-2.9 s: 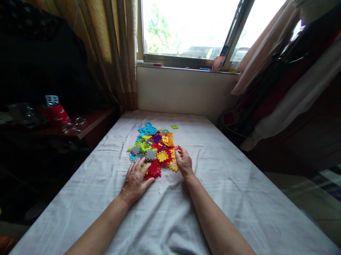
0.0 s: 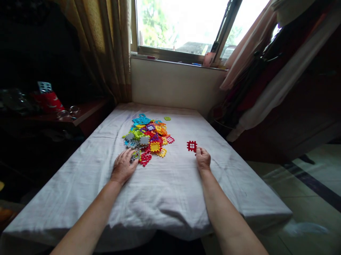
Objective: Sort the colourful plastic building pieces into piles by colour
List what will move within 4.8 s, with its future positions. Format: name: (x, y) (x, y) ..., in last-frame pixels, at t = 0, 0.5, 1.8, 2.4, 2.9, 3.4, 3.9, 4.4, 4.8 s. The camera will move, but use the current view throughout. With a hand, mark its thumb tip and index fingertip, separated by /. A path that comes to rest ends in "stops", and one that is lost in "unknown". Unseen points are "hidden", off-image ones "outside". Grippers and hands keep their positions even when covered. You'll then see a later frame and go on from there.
red four-pane window piece: (192, 146) (184, 153) (181, 159) stops
red openwork piece: (145, 158) (145, 158) (185, 150) (185, 151) (182, 152) (182, 154) stops
red arched frame piece: hidden hidden hidden hidden hidden (144, 157) (157, 162) (193, 151) (190, 153)
left hand: (136, 159)/(134, 151) (135, 159)/(135, 152) (133, 159)/(135, 155) (135, 161)/(140, 157) (139, 163)/(142, 157) (140, 164)/(142, 160) (153, 167)/(155, 165) (143, 160)/(142, 155) (142, 159)/(142, 158)
right hand: (197, 146)/(194, 148) (191, 150)/(190, 148) (191, 146)/(188, 149) (183, 151)/(186, 148) (183, 152)/(183, 150) (185, 152)/(182, 150) (160, 162)/(159, 157) (197, 150)/(198, 148) (196, 154)/(194, 153)

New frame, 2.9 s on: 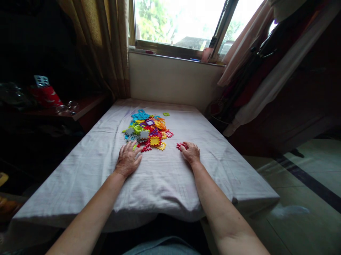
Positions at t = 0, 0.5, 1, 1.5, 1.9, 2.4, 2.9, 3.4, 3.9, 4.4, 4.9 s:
red arched frame piece: hidden (144, 150) (157, 154) (191, 144) (188, 146) (186, 147) (180, 143) hidden hidden hidden hidden
red square building piece: hidden hidden hidden hidden hidden hidden hidden (154, 140) (153, 142) (180, 147) (178, 147)
solid yellow square piece: (155, 141) (155, 141) (155, 141) (155, 141) (155, 141) (155, 141) (148, 145) (141, 148) (136, 149) hidden hidden
left hand: (140, 156)/(142, 150) (141, 156)/(142, 153) (153, 159)/(155, 157) (144, 153)/(142, 148) (143, 152)/(143, 151) (145, 153)/(146, 151) (158, 151)/(158, 141) (142, 155)/(143, 150) (136, 154)/(137, 150) (146, 150)/(148, 142) (138, 146)/(138, 143)
right hand: (181, 146)/(181, 144) (183, 145)/(180, 144) (159, 154)/(159, 150) (195, 144)/(196, 142) (194, 147)/(192, 147) (184, 145)/(183, 144) (178, 146)/(178, 140) (172, 146)/(171, 142) (154, 147)/(156, 141) (182, 146)/(185, 143) (184, 147)/(184, 144)

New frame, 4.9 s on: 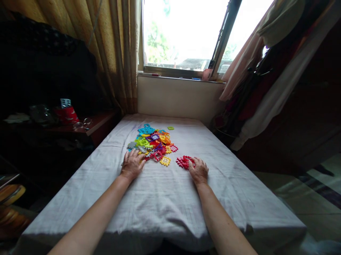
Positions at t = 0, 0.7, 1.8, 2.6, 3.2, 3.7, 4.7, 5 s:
red lattice piece: hidden hidden hidden (155, 158) (169, 167) (190, 161) hidden hidden
red open frame piece: hidden hidden hidden hidden hidden (154, 157) (168, 164) (169, 166)
left hand: (144, 161)/(144, 157) (140, 157)/(142, 151) (138, 155)/(138, 154) (147, 159)/(147, 160) (163, 167)/(163, 167) (152, 163)/(152, 163) (166, 170)/(168, 169) (168, 172)/(170, 170)
right hand: (190, 161)/(189, 159) (190, 162)/(189, 160) (190, 163)/(188, 160) (175, 164)/(174, 159) (174, 164)/(174, 162) (198, 159)/(197, 159) (181, 163)/(180, 160) (174, 167)/(173, 162)

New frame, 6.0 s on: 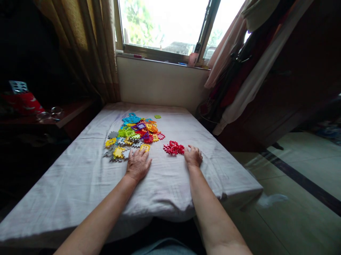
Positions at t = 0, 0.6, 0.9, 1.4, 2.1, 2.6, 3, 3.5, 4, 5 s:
solid red square piece: hidden (147, 139) (147, 139) (148, 140) (165, 127) (177, 133) hidden hidden hidden hidden
red window piece: (160, 136) (160, 136) (160, 136) (160, 136) (160, 136) (160, 136) (160, 136) (174, 131) hidden hidden
small red building piece: hidden hidden hidden hidden (143, 133) (143, 133) (143, 133) (143, 133) (143, 133) (178, 129)
bunch of red pieces: (174, 148) (171, 138) (172, 131) (173, 127) stops
left hand: (150, 159)/(150, 153) (144, 158)/(145, 154) (138, 146)/(139, 145) (133, 143)/(134, 138) (134, 143)/(135, 138) stops
right hand: (185, 148)/(187, 146) (167, 142)/(171, 137) (168, 135)/(173, 131) (149, 144)/(148, 137) (166, 131)/(166, 128) (177, 133)/(178, 132) (161, 139)/(162, 137) (174, 133)/(174, 132) (160, 132)/(159, 132) (177, 126)/(178, 126)

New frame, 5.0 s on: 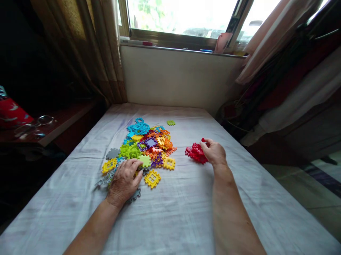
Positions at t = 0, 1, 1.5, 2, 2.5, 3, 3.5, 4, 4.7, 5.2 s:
red toothed piece: hidden hidden (146, 142) (170, 148) (198, 148) hidden hidden hidden hidden hidden
red cut-out piece: hidden hidden hidden hidden hidden hidden (156, 132) (196, 150) hidden hidden
bunch of red pieces: (196, 153) (196, 153) (196, 153) (196, 153) (196, 153) (196, 153) (196, 153) (196, 153) (198, 143) (203, 129)
solid purple square piece: (151, 142) (159, 157) (159, 161) stops
left hand: (140, 171)/(143, 164) (164, 159)/(162, 154) (145, 145)/(144, 146) (165, 154)/(166, 153) (147, 141)/(148, 139) (143, 135)/(142, 136) (150, 134)/(151, 132) (185, 153)/(186, 151) (115, 160)/(116, 155) (92, 159)/(94, 157)
right hand: (200, 143)/(200, 141) (202, 145)/(202, 144) (201, 142)/(202, 139) (173, 143)/(172, 140) (201, 145)/(197, 144) (203, 143)/(200, 141) (204, 140)/(201, 139) (199, 145)/(201, 140) (187, 147)/(195, 140) (192, 127)/(201, 125)

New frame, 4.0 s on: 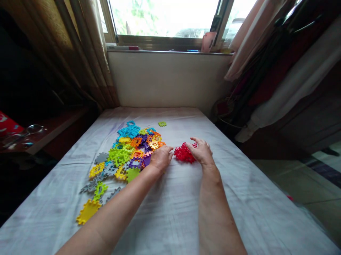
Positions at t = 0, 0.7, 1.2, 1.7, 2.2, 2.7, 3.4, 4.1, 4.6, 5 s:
heap of mixed plastic pieces: (131, 154) (131, 154) (131, 154) (131, 154) (131, 154) (124, 163) (120, 171) (129, 169) stops
bunch of red pieces: (185, 153) (186, 143) (193, 129) stops
lime green frame piece: (162, 124) (162, 124) (162, 124) (161, 124) (134, 131) hidden hidden hidden hidden hidden
solid lime green square piece: (133, 174) (133, 174) (133, 174) (133, 174) (133, 174) (133, 174) (133, 174) (133, 174) (132, 187) (130, 188)
left hand: (172, 154)/(174, 152) (98, 165)/(101, 160) (79, 165)/(82, 162) (93, 165)/(95, 163) (97, 166)/(99, 162) (100, 167)/(99, 161) (106, 173)/(107, 164) (121, 187)/(121, 174) (104, 206)/(110, 194) (114, 208)/(116, 192)
right hand: (186, 144)/(189, 139) (176, 147)/(184, 140) (183, 127)/(191, 124) (160, 125)/(165, 120) (132, 128)/(138, 131) (118, 136)/(120, 133) (134, 169)/(134, 160) (154, 175)/(152, 165) (135, 199)/(131, 184) (133, 194)/(128, 191)

